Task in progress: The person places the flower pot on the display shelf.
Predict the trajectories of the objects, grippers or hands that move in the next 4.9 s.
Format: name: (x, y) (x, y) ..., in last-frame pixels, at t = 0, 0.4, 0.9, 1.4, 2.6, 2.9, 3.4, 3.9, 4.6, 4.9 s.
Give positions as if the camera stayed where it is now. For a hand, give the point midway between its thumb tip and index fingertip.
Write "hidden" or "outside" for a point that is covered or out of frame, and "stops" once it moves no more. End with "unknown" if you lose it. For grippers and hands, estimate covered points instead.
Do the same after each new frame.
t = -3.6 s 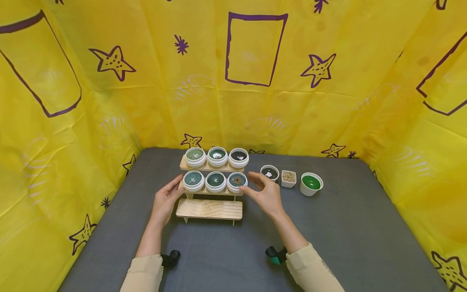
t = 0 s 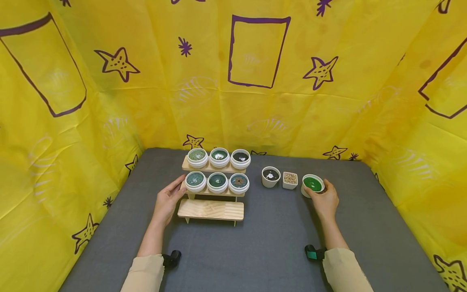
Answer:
round white pot with bright green filling: (312, 185) (311, 184) (309, 182) (308, 179) (284, 170) (274, 170) (257, 173) (234, 183) (205, 200) (198, 203)
right hand: (315, 185) (314, 184) (312, 181) (311, 178) (286, 170) (276, 170) (259, 173) (233, 184) (203, 202) (197, 204)

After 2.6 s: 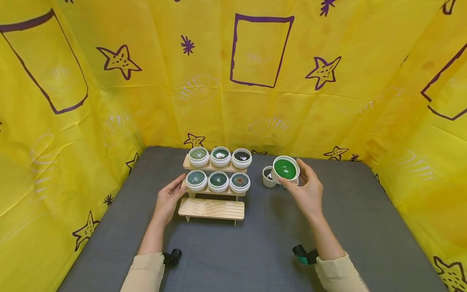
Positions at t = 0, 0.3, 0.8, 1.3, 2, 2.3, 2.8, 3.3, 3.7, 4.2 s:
round white pot with bright green filling: (285, 170) (275, 170) (258, 173) (236, 183) (206, 199) (199, 202) (196, 204) stops
right hand: (287, 170) (278, 170) (260, 173) (235, 183) (204, 201) (198, 203) (194, 204) stops

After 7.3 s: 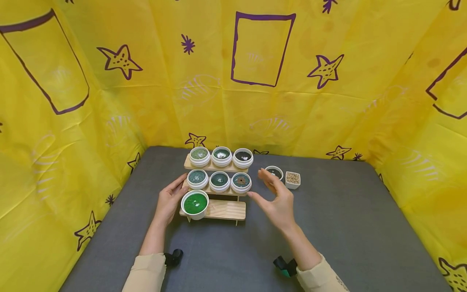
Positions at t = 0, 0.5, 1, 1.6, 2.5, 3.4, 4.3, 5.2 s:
square white pot with pebbles: (293, 179) (293, 179) (293, 179) (293, 179) (293, 179) (294, 179) (296, 176) (283, 179)
right hand: (253, 183) (274, 177) (287, 177) (292, 178) (291, 180) (293, 180) (296, 177) (282, 180)

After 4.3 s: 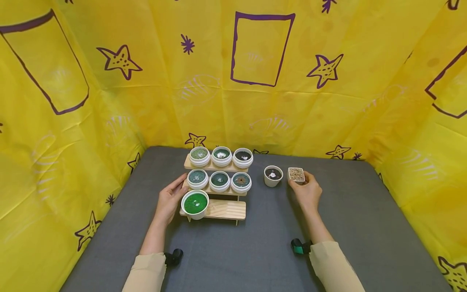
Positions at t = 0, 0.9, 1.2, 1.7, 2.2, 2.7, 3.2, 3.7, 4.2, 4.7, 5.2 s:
square white pot with pebbles: (296, 176) (283, 179) (276, 178) (254, 192) (235, 205) (225, 208) (221, 208) (220, 206) (219, 204) stops
right hand: (296, 177) (282, 180) (275, 181) (252, 197) (232, 209) (221, 212) (218, 211) stops

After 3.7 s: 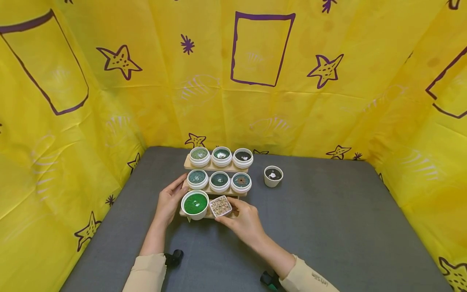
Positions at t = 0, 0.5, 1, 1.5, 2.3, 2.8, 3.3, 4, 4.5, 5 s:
right hand: (217, 210) (219, 209) (218, 211) (217, 212) (268, 174) (278, 170) (277, 172) stops

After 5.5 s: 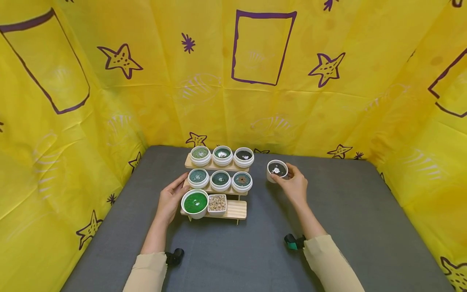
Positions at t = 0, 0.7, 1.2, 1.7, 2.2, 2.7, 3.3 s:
tapered white pot with black filling: (277, 171) (276, 168) (272, 172) (259, 186) (247, 203) (244, 206) (241, 205)
right hand: (277, 170) (276, 169) (272, 172) (259, 188) (245, 205) (242, 209) (239, 208)

